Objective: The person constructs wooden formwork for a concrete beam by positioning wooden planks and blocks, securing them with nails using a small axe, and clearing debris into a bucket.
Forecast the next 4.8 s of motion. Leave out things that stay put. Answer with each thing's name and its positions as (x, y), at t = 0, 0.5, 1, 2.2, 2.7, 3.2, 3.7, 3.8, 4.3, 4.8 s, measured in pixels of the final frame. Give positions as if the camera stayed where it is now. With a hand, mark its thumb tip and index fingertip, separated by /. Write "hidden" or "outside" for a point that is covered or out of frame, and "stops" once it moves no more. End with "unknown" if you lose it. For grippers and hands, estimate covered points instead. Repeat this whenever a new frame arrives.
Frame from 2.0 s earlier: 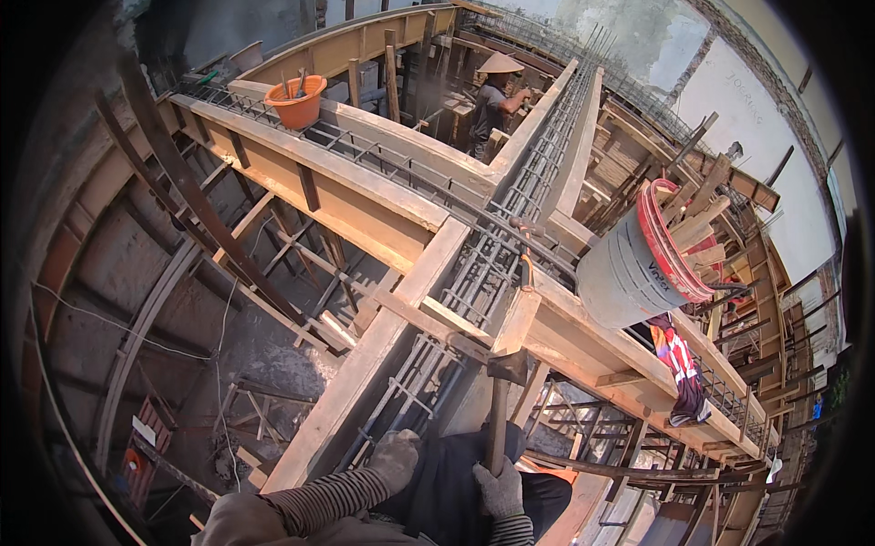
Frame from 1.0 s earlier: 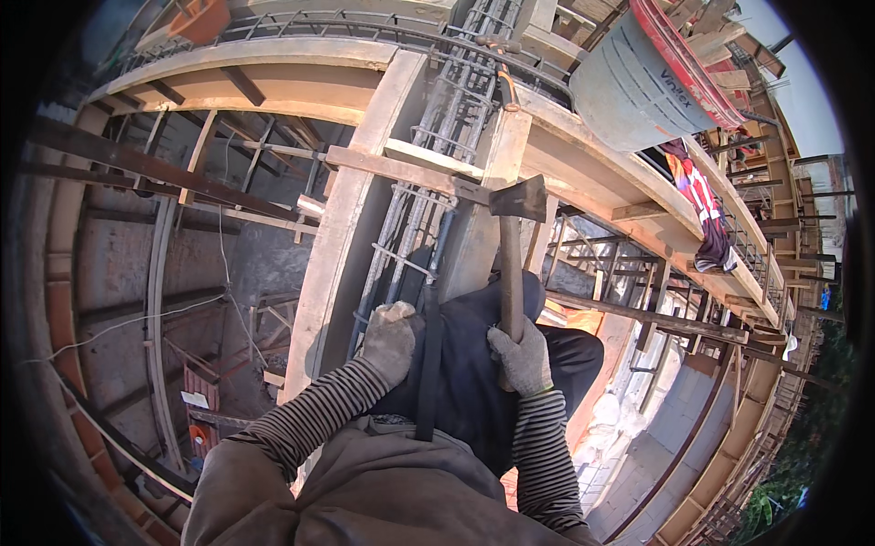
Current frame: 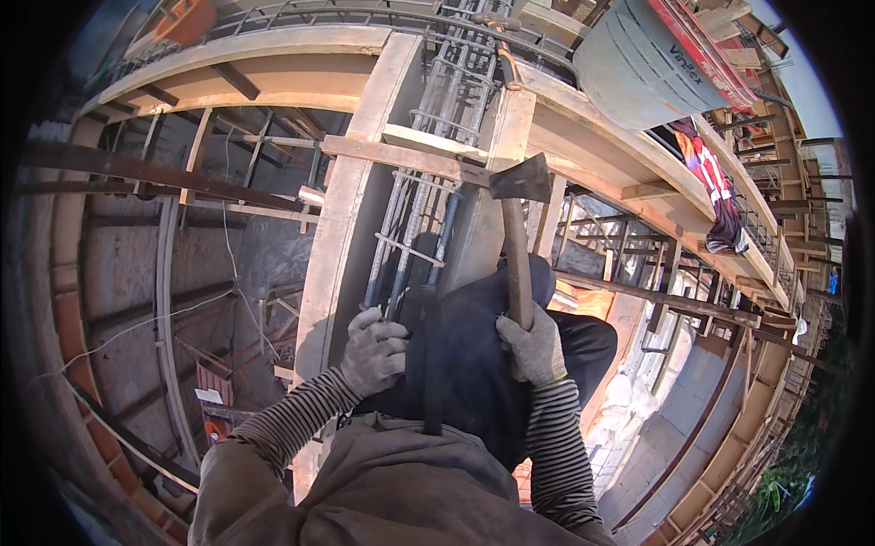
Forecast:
small axe with wooden handle: (517, 239) (515, 234) (558, 232) (529, 220) (535, 215) (544, 216) (565, 235) (588, 270) (540, 196) (565, 227)
small metal nail: hidden (397, 331) (458, 341) (499, 182) stops
left hand: (398, 358)/(403, 351) (379, 323)/(383, 318) (452, 348)/(454, 339) (490, 185)/(495, 181) (500, 184)/(497, 179) (461, 137)/(454, 111) (458, 137)/(450, 112) (460, 137)/(453, 114) (460, 141)/(453, 126) (461, 140)/(452, 129)
right hand: (500, 320)/(507, 320) (489, 330)/(502, 321) (473, 337)/(491, 326) (526, 295)/(541, 293) (539, 286)/(551, 285) (548, 286)/(558, 280) (558, 285)/(562, 277) (559, 288)/(564, 279) (560, 261)/(564, 267) (554, 275)/(559, 266)

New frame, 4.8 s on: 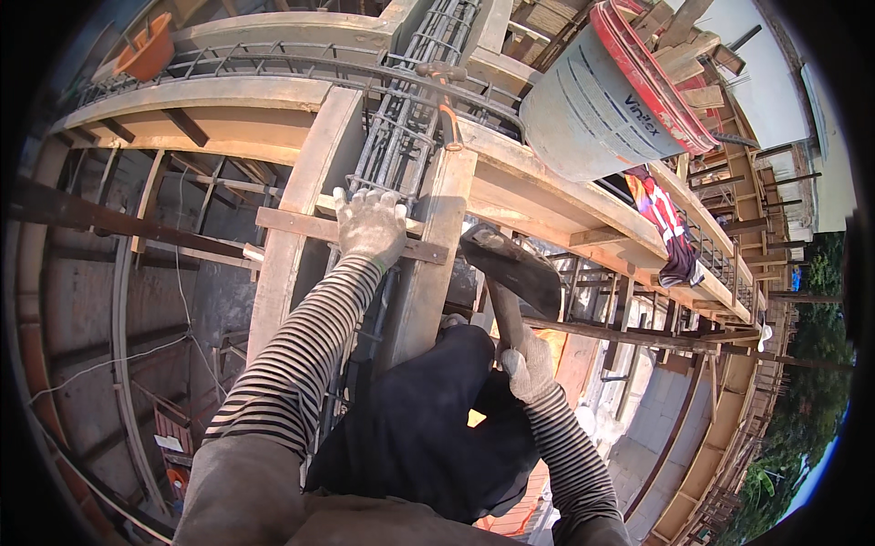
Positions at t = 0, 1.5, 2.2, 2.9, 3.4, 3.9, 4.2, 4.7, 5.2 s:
small axe with wooden handle: (506, 293) (517, 262) (496, 256) (495, 232) (460, 211) (368, 164) (399, 135) (422, 144) (422, 144)
short wooden block: (369, 214) (396, 212) (278, 286) (291, 300) (299, 292) (119, 258) (340, 120) (533, 153) (553, 200)
left hand: (397, 207)/(389, 194) (411, 235)/(389, 215) (270, 243)/(248, 226) (280, 268)/(279, 268) (297, 256)/(285, 269) (120, 224)/(145, 226) (370, 34)/(370, 100) (544, 123)/(527, 139) (570, 180)/(535, 184)
right hand: (495, 344)/(502, 332) (504, 316)/(499, 331) (487, 331)/(499, 314) (522, 296)/(535, 281) (501, 275)/(515, 253) (418, 200)/(421, 173) (435, 179)/(452, 152) (643, 56)/(650, 68) (684, 63)/(700, 67)

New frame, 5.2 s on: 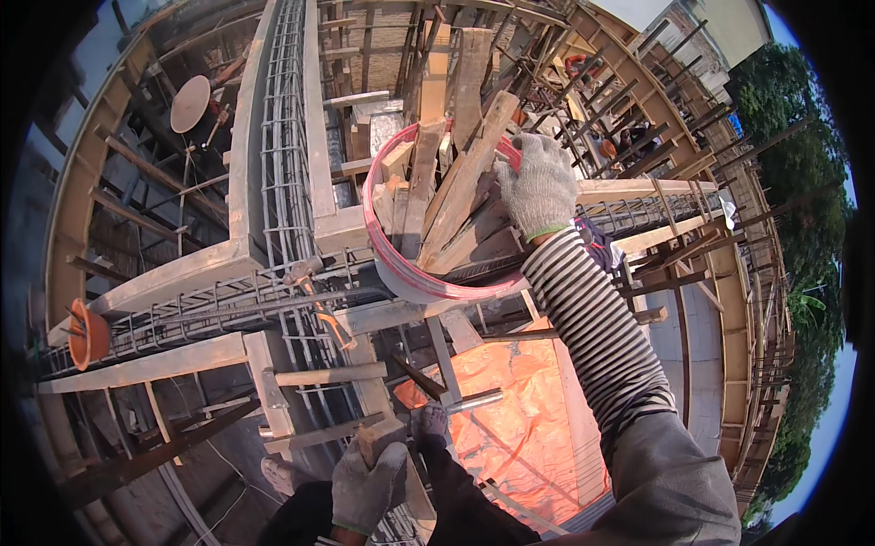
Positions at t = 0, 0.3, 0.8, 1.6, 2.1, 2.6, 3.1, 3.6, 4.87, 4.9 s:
short wooden block: (392, 457) (417, 454) (420, 446) (434, 438) (438, 443) (439, 451) (444, 457) (440, 449) (435, 463) (436, 463)
long weathered wooden slat: (469, 175) (465, 170) (541, 154) (428, 173) stops
left hand: (393, 450)/(384, 439) (427, 458)/(418, 445) (430, 453)/(420, 437) (448, 449)/(436, 437) (454, 455)/(434, 439) (457, 463)/(439, 446) (466, 468)/(437, 459) (461, 458)/(436, 447) (459, 473)/(435, 458) (459, 473)/(435, 459)
right hand: (485, 163)/(508, 143) (480, 126)/(499, 133) (590, 100)/(590, 112) (511, 183)/(531, 161) (498, 152)/(505, 140) (460, 170)/(460, 149) (470, 163)/(476, 145) (404, 212)/(407, 189) (379, 206)/(379, 181) (380, 201)/(383, 176)

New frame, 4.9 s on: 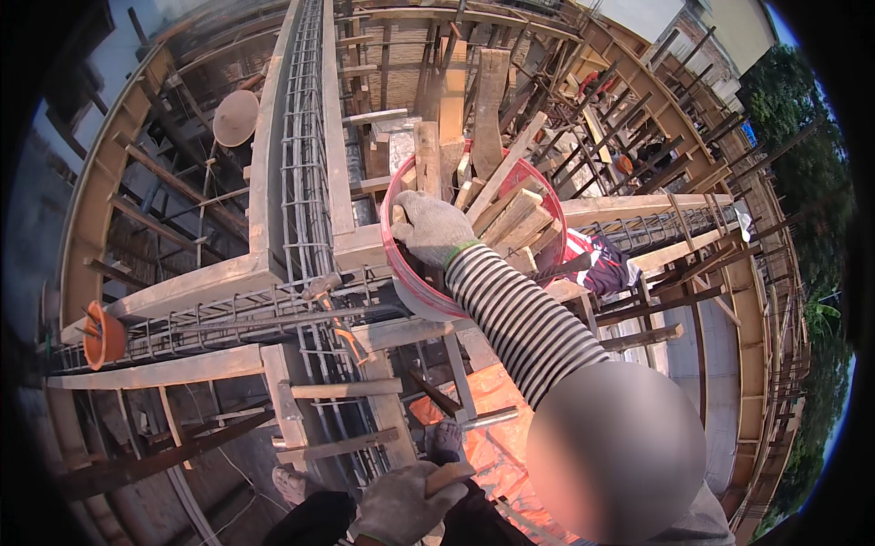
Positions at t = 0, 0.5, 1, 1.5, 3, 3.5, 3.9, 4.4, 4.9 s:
small axe with wooden handle: (339, 390) (339, 390) (339, 390) (339, 390) (339, 390) (323, 388) (324, 378) (324, 335) (311, 345)
short wooden block: (448, 478) (449, 461) (376, 470) (392, 476) (293, 485) outside outside outside (219, 452)
long pale wooden plank: hidden (515, 178) (367, 407) (361, 399) (259, 425) (175, 507) outside (184, 525) (135, 425)
long brown wooden plank: hidden hidden hidden hidden (303, 423) (185, 476) outside (192, 495) (163, 407)
left hand: (470, 488)/(447, 474) (462, 472)/(454, 460) (319, 424)/(373, 403) (350, 422)/(389, 415) (209, 464)/(247, 442) outside/(176, 544) outside outside/(203, 540) (171, 435)/(182, 426)
right hand: (401, 222)/(404, 197) (641, 159)/(634, 129) (453, 504)/(437, 494) (409, 216)/(419, 209) (406, 525)/(405, 493) (363, 393)/(358, 378) (367, 403)/(370, 383) (356, 363)/(362, 339) (369, 393)/(399, 365)

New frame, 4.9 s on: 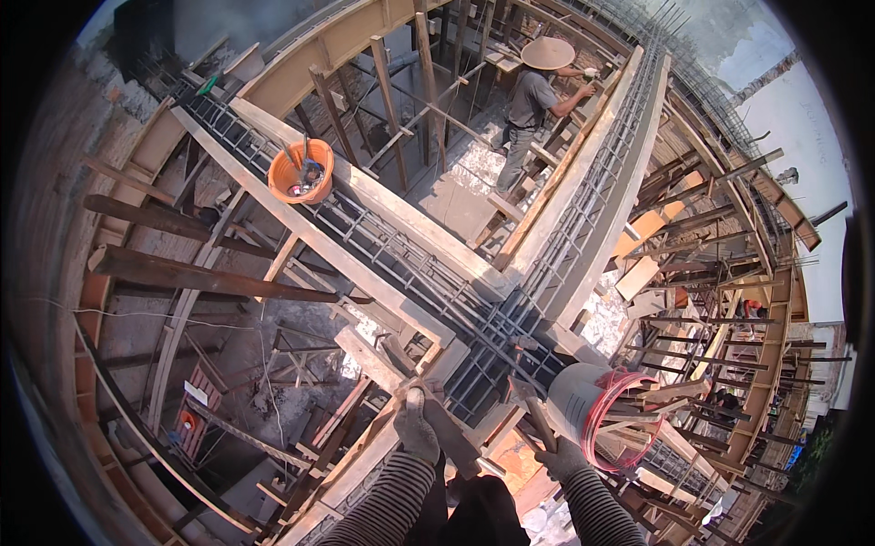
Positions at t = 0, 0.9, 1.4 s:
small axe with wooden handle: (537, 416) (605, 505) (614, 481)
short wooden block: (448, 434) (323, 510) outside
long pale wooden plank: (386, 374) (275, 356) (470, 477)
long brown wooden plank: (402, 362) (327, 371) (619, 443)
left hand: (402, 391)/(409, 385) (306, 461)/(317, 447) (125, 475)/outside
right hand: (536, 453)/(550, 446) (565, 542)/(578, 540) (584, 513)/(594, 511)

